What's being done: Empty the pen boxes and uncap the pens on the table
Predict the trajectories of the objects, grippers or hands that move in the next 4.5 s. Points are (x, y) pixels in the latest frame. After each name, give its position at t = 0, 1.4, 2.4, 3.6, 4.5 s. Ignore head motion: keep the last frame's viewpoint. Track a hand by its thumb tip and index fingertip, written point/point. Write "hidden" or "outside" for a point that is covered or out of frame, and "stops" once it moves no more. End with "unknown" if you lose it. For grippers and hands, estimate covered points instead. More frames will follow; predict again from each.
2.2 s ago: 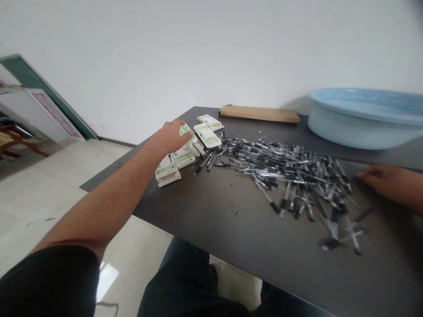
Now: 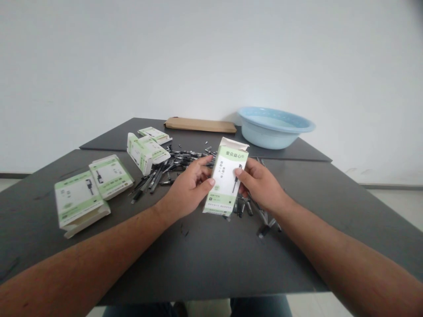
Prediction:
green and white pen box: (226, 178) (223, 161) (224, 160) (210, 171) (195, 171)
left hand: (216, 180)/(213, 158) (211, 169)/(216, 167) (217, 176)/(218, 166) (212, 169)/(211, 164) (193, 154)/(203, 155)
right hand: (232, 169)/(231, 169) (227, 178)/(226, 165) (230, 175)/(227, 159) (222, 188)/(217, 184) (225, 196)/(227, 184)

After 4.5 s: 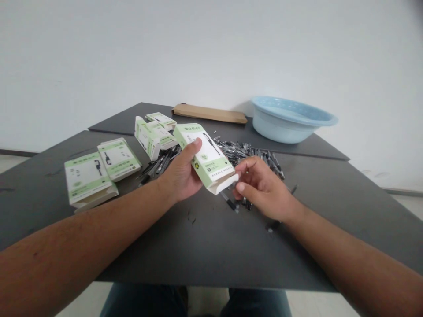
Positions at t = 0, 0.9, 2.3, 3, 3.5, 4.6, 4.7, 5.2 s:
left hand: (205, 137)/(213, 142) (205, 135)/(208, 140) (212, 142)/(215, 142) (213, 143)/(216, 142) (215, 144)/(218, 142) (218, 146)/(223, 144) (218, 146)/(222, 144) (220, 150)/(222, 149)
right hand: (236, 185)/(238, 173) (237, 190)/(233, 189) (234, 198)/(230, 194) (233, 198)/(233, 194) (233, 197)/(231, 189) (229, 202)/(228, 192) (229, 202)/(228, 193) (229, 199)/(228, 196)

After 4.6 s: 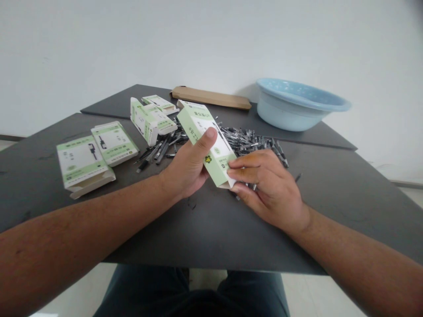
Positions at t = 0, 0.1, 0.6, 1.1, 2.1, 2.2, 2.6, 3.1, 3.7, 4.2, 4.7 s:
green and white pen box: (208, 144) (208, 144) (209, 143) (214, 145) (227, 137) (227, 137) (238, 159) (230, 159) (269, 129) (315, 148) (324, 158)
left hand: (220, 126)/(225, 127) (220, 126)/(224, 127) (222, 131)/(224, 133) (209, 117)/(231, 127) (227, 140)/(226, 130) (227, 142)/(226, 128) (229, 169)/(237, 146) (228, 165)/(225, 147) (219, 148)/(216, 135) (216, 149)/(216, 137) (215, 151)/(217, 138)
right hand: (230, 188)/(229, 178) (230, 188)/(230, 178) (231, 185)/(230, 182) (233, 183)/(232, 159) (243, 158)/(242, 138) (246, 156)/(243, 142) (253, 155)/(253, 144) (247, 181)/(252, 159) (276, 148)/(281, 126) (317, 160)/(324, 142) (316, 158)/(328, 146)

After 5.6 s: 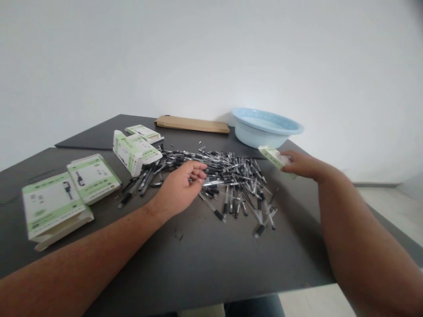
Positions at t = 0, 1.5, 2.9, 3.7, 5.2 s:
green and white pen box: (276, 159) (214, 137) (218, 144) stops
green and white pen box: (127, 154) (127, 154) (132, 163) (126, 149) (212, 176)
left hand: (202, 180)/(205, 169) (200, 185)/(210, 173) (122, 139)/(136, 130) (150, 157)/(139, 150) (188, 172)/(198, 165)
right hand: (280, 168)/(278, 154) (223, 143)/(224, 138) (257, 167)/(253, 160) (253, 171)/(248, 164) (249, 171)/(245, 158)

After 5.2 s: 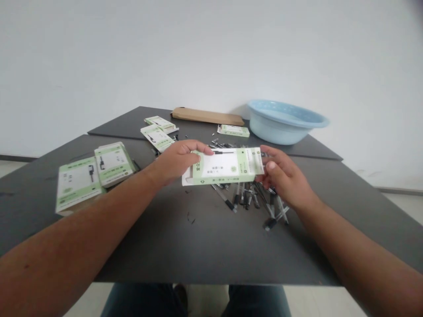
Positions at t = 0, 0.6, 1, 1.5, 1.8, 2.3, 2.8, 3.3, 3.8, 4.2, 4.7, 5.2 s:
green and white pen box: (225, 166) (240, 156) (232, 157) (218, 171) (215, 169) (214, 161) (223, 159) (219, 172) (212, 168) (209, 165) (214, 167) (215, 168)
left hand: (201, 160)/(211, 155) (214, 158)/(209, 138) (219, 153)/(216, 149) (225, 187)/(233, 151) (224, 172)/(224, 147) (231, 162)/(217, 152) (226, 159)/(225, 155) (216, 160)/(234, 157) (207, 148)/(220, 150) (208, 145)/(216, 151) (213, 149)/(219, 153) (215, 150)/(219, 153)
right hand: (264, 162)/(260, 150) (261, 159)/(266, 155) (253, 166)/(257, 168) (239, 187)/(235, 194) (240, 190)/(229, 188) (242, 196)/(230, 183) (238, 189)/(234, 175) (239, 192)/(229, 182) (237, 197)/(238, 165) (237, 216)/(230, 197) (238, 202)/(236, 194) (239, 201)/(235, 189)

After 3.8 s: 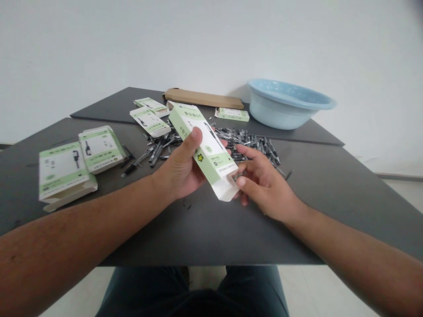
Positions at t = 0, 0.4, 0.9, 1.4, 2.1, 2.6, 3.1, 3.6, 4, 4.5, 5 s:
green and white pen box: (205, 150) (201, 146) (206, 148) (207, 149) (205, 147) (207, 148) (209, 149) (212, 151) (215, 153) (221, 142) (222, 144)
left hand: (199, 126)/(216, 132) (201, 123)/(212, 134) (207, 129)/(215, 136) (209, 129)/(214, 135) (205, 124)/(214, 129) (209, 130)/(215, 134) (213, 133)/(221, 136) (204, 125)/(228, 139) (212, 136)/(234, 145) (222, 144)/(227, 143) (217, 140)/(217, 145)
right hand: (233, 182)/(236, 149) (233, 201)/(225, 182) (235, 188)/(233, 179) (236, 186)/(231, 174) (238, 188)/(231, 180) (241, 186)/(234, 182) (237, 186)/(233, 175) (236, 187)/(236, 173) (231, 196)/(233, 165) (235, 174)/(238, 145) (238, 167)/(243, 138)

